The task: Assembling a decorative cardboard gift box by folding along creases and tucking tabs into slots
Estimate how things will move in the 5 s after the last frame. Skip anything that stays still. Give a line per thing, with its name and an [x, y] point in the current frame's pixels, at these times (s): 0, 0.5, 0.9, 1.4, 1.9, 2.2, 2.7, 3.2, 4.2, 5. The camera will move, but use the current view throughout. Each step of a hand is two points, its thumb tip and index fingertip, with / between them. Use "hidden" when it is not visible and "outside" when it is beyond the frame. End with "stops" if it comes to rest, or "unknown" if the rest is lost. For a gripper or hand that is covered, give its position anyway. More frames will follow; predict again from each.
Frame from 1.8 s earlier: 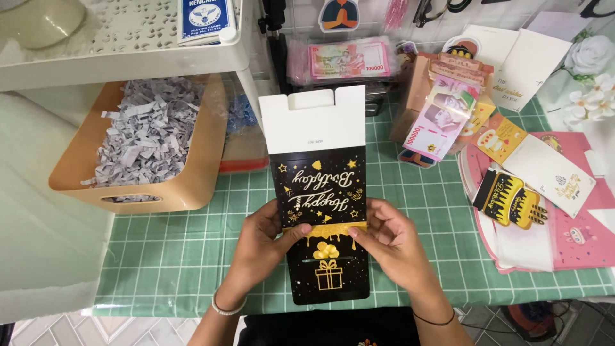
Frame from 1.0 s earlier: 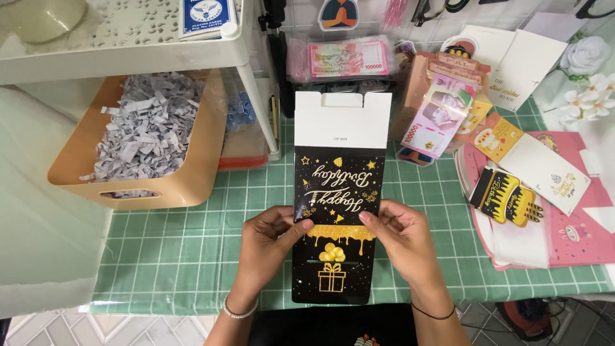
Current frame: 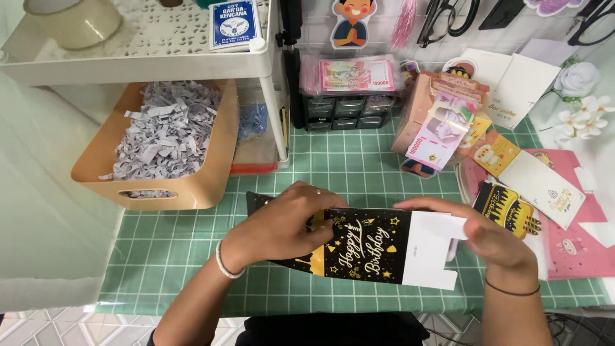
black and gold Happy Birthday cardboard box: [357, 244] [344, 247] [356, 187] [345, 178] [343, 183] [344, 183] [342, 185] [342, 184] [342, 204] [344, 216]
left hand: [330, 225]/[343, 218] [338, 223]/[343, 212] [338, 184]/[343, 170] [323, 178]/[307, 166] [321, 171]/[322, 159] [319, 174]/[319, 157] [315, 172]/[314, 162] [315, 172]/[310, 159] [302, 174]/[301, 153] [322, 177]/[319, 184]
right hand: [484, 228]/[400, 208] [377, 256]/[351, 216] [376, 198]/[367, 190] [359, 194]/[354, 172] [361, 173]/[361, 151] [369, 169]/[365, 158] [368, 171]/[371, 151] [366, 170]/[381, 139] [380, 161]/[381, 146] [353, 173]/[354, 176]

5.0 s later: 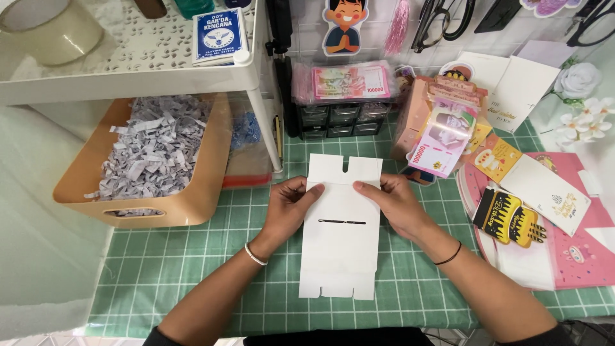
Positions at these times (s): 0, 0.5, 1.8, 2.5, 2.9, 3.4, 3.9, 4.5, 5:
black and gold Happy Birthday cardboard box: [341, 227] [340, 233] [295, 216] [299, 217] [298, 213] [300, 218] [302, 225] [355, 245] [340, 259]
left hand: [318, 186]/[315, 194] [329, 191]/[328, 196] [301, 178]/[324, 182] [297, 181]/[329, 187] [278, 192]/[305, 197] [285, 193]/[310, 196] [315, 178]/[341, 184] [317, 182]/[326, 188] [284, 232]/[274, 200]
right hand: [349, 183]/[351, 186] [340, 192]/[345, 191] [289, 309]/[294, 246] [301, 304]/[307, 270] [315, 266]/[315, 241] [318, 253]/[338, 188] [336, 233]/[350, 193] [402, 219]/[410, 182] [392, 234]/[406, 188]

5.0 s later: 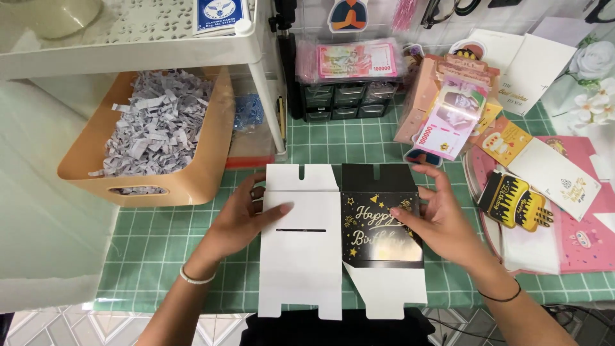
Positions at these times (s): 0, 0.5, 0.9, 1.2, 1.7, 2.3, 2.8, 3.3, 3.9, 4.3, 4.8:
black and gold Happy Birthday cardboard box: [342, 238] [339, 237] [337, 239] [336, 239] [337, 235] [334, 227] [339, 227] [341, 227] [337, 224] [338, 224] [333, 233]
left hand: [287, 210]/[277, 180] [283, 222]/[289, 206] [285, 221]/[290, 211] [262, 219]/[283, 199] [267, 214]/[276, 189] [291, 222]/[281, 204] [331, 296]/[328, 235] [333, 313]/[333, 274] [321, 296]/[320, 283] [317, 292]/[315, 283] [306, 283]/[305, 281]
right hand: [396, 215]/[411, 169] [385, 216]/[389, 186] [342, 230]/[328, 216] [352, 229]/[328, 214] [344, 212]/[329, 189] [352, 190]/[361, 158] [349, 190]/[349, 177] [354, 191]/[349, 180] [365, 185]/[360, 174] [357, 196]/[354, 177] [355, 203]/[350, 174]

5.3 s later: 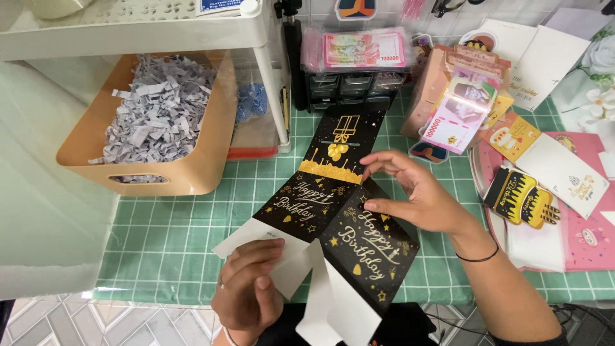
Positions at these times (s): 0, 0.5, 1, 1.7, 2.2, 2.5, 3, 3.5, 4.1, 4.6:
black and gold Happy Birthday cardboard box: [327, 221] [331, 232] [323, 260] [306, 217] [303, 182] [314, 171] [329, 170] [322, 201] [332, 208] [339, 230]
left hand: [261, 278]/[268, 269] [218, 254]/[233, 249] [217, 232]/[229, 231] [104, 264]/[175, 192] [270, 240]/[257, 212] [246, 218]/[245, 196] [265, 237]/[243, 161] [260, 218]/[262, 186] [290, 228]/[284, 185] [295, 210]/[304, 195]
right hand: [366, 207]/[362, 162] [364, 213]/[354, 170] [340, 243]/[323, 204] [367, 190]/[369, 167] [408, 201]/[390, 155] [406, 188]/[396, 174] [412, 168]/[399, 146] [392, 230]/[394, 191] [378, 277]/[392, 207] [399, 240]/[392, 228]

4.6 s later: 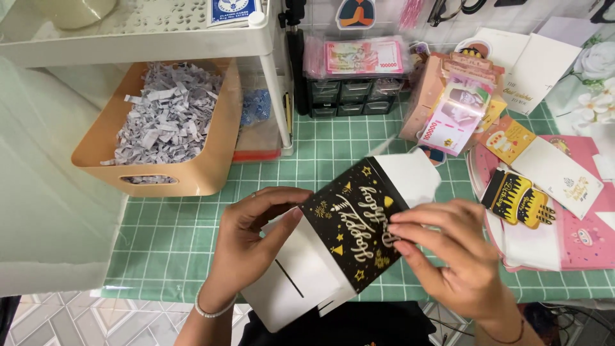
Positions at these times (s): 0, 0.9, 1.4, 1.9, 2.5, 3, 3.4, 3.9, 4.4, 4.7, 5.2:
black and gold Happy Birthday cardboard box: [341, 231] [343, 249] [341, 239] [343, 235] [357, 220] [385, 222] [359, 239] [347, 246] [347, 231] [346, 227] [349, 220]
left hand: [299, 212]/[308, 198] [332, 193]/[334, 192] [330, 176]/[337, 172] [333, 172]/[339, 167] [299, 206]/[278, 173] [328, 295]/[311, 254] [298, 242]/[294, 229] [293, 254]/[271, 228] [298, 245]/[286, 202] [307, 226]/[300, 192] [305, 225]/[292, 203]
right hand: [398, 240]/[392, 228] [367, 192]/[364, 191] [364, 180]/[361, 185] [371, 174]/[377, 191] [396, 178]/[387, 183] [488, 188]/[478, 174] [426, 236]/[427, 190] [409, 229]/[425, 188] [413, 225]/[413, 186] [408, 214]/[418, 169] [402, 226]/[402, 206]

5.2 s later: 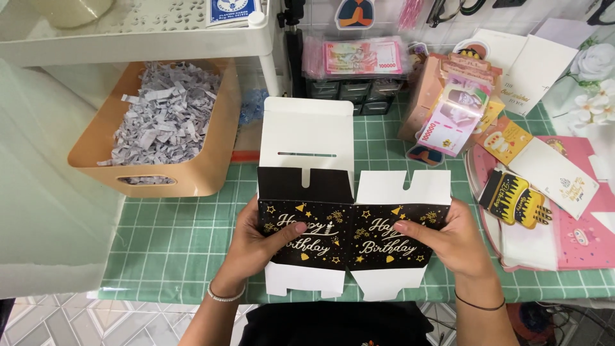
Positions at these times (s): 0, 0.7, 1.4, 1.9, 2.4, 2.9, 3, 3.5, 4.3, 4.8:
black and gold Happy Birthday cardboard box: [348, 219] [360, 236] [322, 231] [345, 193] [346, 188] [345, 182] [346, 183] [352, 189] [355, 177] [338, 186]
left hand: [304, 225]/[291, 202] [307, 242]/[303, 227] [305, 251]/[297, 218] [327, 214]/[302, 172] [333, 212]/[324, 194] [308, 195]/[311, 195] [308, 194]/[311, 196] [313, 197]/[316, 203] [322, 205]/[313, 196] [333, 215]/[333, 195]
right hand: [400, 225]/[400, 206] [419, 241]/[413, 208] [379, 236]/[379, 187] [415, 224]/[371, 188] [373, 209]/[362, 191] [373, 200]/[362, 186] [373, 199]/[362, 188] [387, 194]/[379, 193] [375, 207]/[369, 196] [399, 244]/[372, 197]

